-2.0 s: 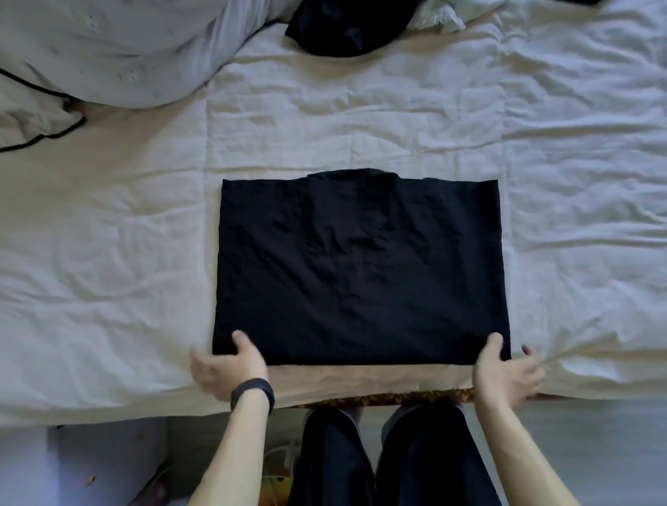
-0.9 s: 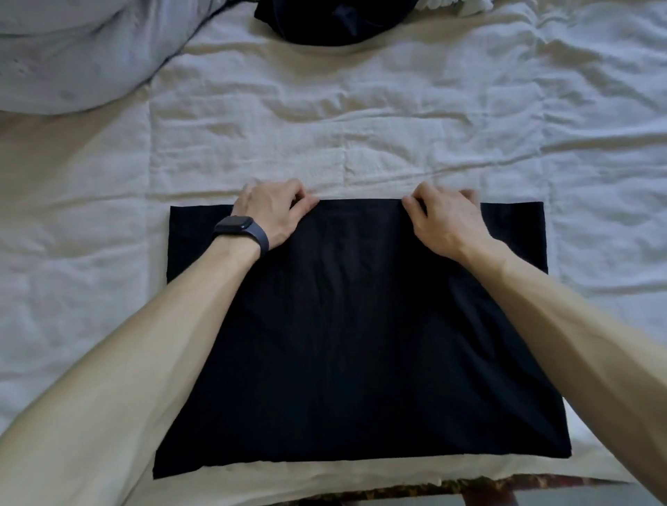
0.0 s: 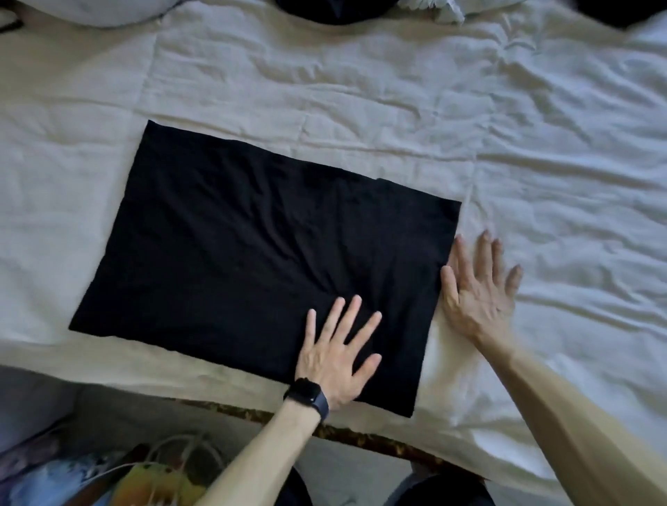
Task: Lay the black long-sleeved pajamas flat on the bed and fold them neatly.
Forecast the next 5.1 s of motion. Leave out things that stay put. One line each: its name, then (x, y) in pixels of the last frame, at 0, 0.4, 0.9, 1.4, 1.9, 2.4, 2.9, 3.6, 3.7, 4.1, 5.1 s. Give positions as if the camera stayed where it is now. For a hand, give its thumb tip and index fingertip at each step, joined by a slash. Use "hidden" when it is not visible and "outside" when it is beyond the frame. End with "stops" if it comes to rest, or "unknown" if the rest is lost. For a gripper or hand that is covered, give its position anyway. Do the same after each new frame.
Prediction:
black long-sleeved pajama top: (273, 261) (286, 262) (293, 257) (277, 258) (275, 259) (260, 246) (223, 252) (167, 252) (168, 252) (175, 249) (198, 249)
left hand: (375, 357)/(373, 312) (385, 417)/(401, 369) (353, 361)/(362, 382) (340, 366)/(336, 355) (393, 397)/(398, 373) (262, 336)/(274, 356) (185, 338)/(210, 351) (89, 319)/(111, 317) (88, 316)/(110, 316) (81, 306)/(99, 310) (143, 147)/(143, 154)
right hand: (448, 269)/(464, 236) (473, 375)/(476, 333) (446, 297)/(444, 303) (420, 236)/(422, 256) (424, 267)/(433, 248) (395, 224)/(398, 236) (338, 194)/(343, 192) (152, 142)/(150, 149) (153, 145)/(155, 150) (140, 130)/(147, 133) (266, 175)/(298, 185)

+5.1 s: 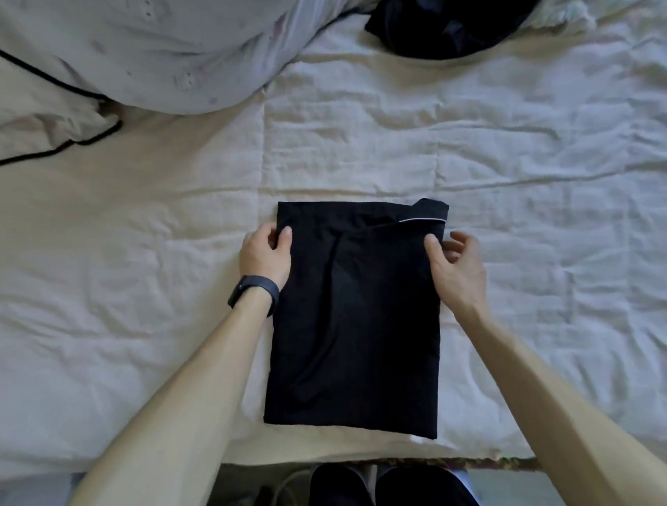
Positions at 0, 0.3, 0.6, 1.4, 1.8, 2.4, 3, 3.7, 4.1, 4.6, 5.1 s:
black long-sleeved pajama top: (356, 316) (358, 312) (359, 310) (354, 324) (355, 328) (368, 450) (371, 468) (368, 371) (367, 365) (373, 366) (360, 365)
left hand: (287, 228)/(283, 235) (283, 216)/(279, 224) (284, 313)/(271, 327) (284, 406)/(273, 405) (281, 406)/(271, 394) outside outside (287, 321)/(284, 326) (292, 317)/(281, 309) (363, 347)/(353, 306) (297, 341)/(291, 310)
right hand: (430, 235)/(447, 234) (428, 214)/(440, 217) (415, 300)/(429, 297) (413, 415)/(410, 418) (416, 418)/(412, 416) outside outside (450, 328)/(446, 334) (446, 316)/(443, 323) (401, 345)/(413, 311) (422, 325)/(441, 295)

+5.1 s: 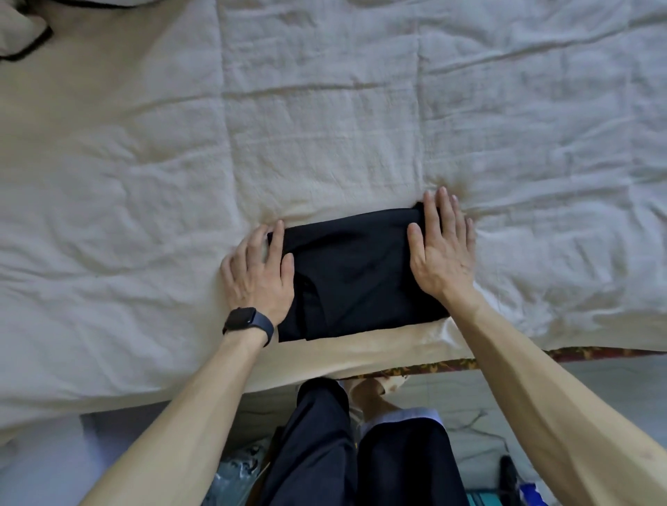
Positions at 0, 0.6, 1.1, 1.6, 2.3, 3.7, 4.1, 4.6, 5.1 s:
black long-sleeved pajama top: (354, 273) (363, 271) (383, 266) hidden hidden hidden hidden hidden hidden
left hand: (286, 256)/(276, 225) (298, 255)/(284, 251) (307, 235)/(296, 224) unknown
right hand: (416, 225)/(434, 193) (425, 246)/(434, 230) (465, 245)/(474, 227) unknown

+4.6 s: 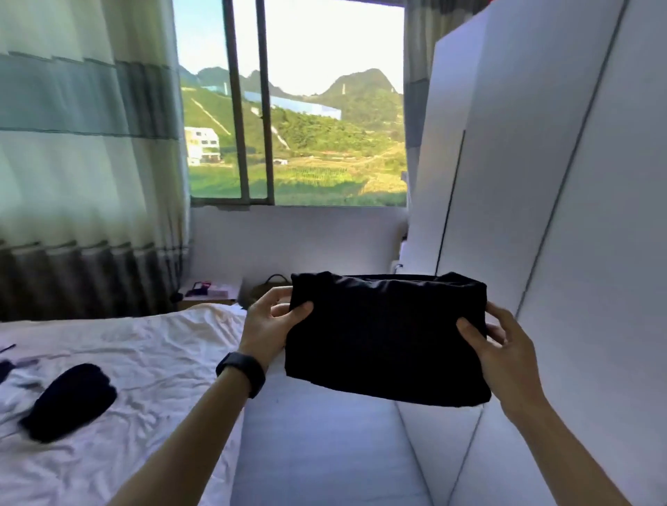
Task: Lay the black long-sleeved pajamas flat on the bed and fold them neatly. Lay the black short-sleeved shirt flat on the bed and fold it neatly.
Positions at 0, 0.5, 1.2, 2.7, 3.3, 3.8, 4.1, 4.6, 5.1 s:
black long-sleeved pajama top: (387, 337) (280, 336) (232, 383) (163, 440) (161, 448) (160, 448) (165, 444) stops
left hand: (311, 307)/(305, 293) (218, 339)/(211, 333) (194, 416)/(185, 419) (125, 476)/(104, 499) (178, 478)/(142, 455) (126, 467)/(116, 488) (148, 456)/(124, 471) (148, 460)/(124, 479) (112, 432)/(100, 442)
right hand: (458, 319)/(477, 300) (318, 311)/(318, 294) (239, 354)/(236, 350) (163, 413)/(163, 412) (169, 425)/(157, 422) (157, 430)/(146, 422) (156, 429)/(146, 424) (157, 435)/(148, 431) (155, 370)/(143, 370)

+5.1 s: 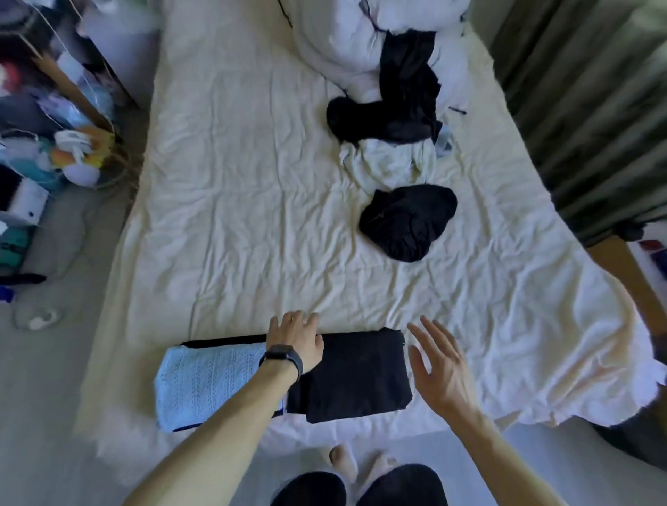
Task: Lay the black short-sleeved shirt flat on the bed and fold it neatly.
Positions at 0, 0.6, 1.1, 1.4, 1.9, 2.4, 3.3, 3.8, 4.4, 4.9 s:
black short-sleeved shirt with paw prints: (401, 99) (401, 99) (401, 99) (401, 99) (401, 99) (401, 99) (401, 99) (401, 99) (401, 99) (341, 77)
left hand: (316, 335)/(313, 319) (242, 349)/(245, 292) unknown
right hand: (413, 351)/(411, 328) (501, 501)/(486, 440) unknown

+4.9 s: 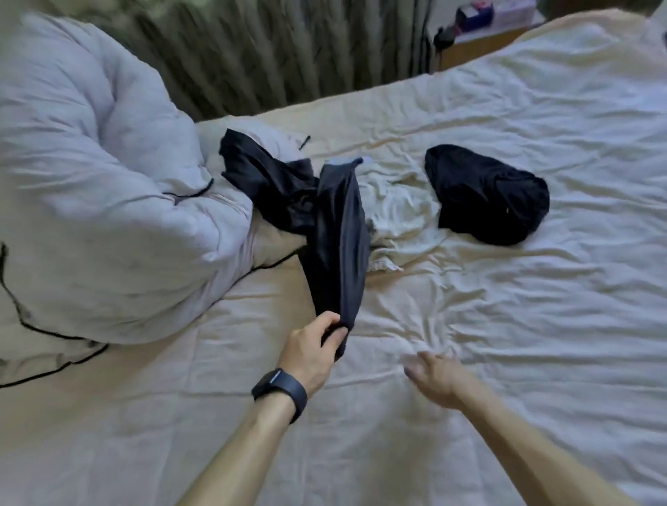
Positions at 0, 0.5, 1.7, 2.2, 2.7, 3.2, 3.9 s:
black short-sleeved shirt with paw prints: (323, 224) outside hidden hidden hidden hidden hidden
left hand: (342, 328)/(342, 327) outside unknown
right hand: (404, 366)/(413, 352) outside unknown

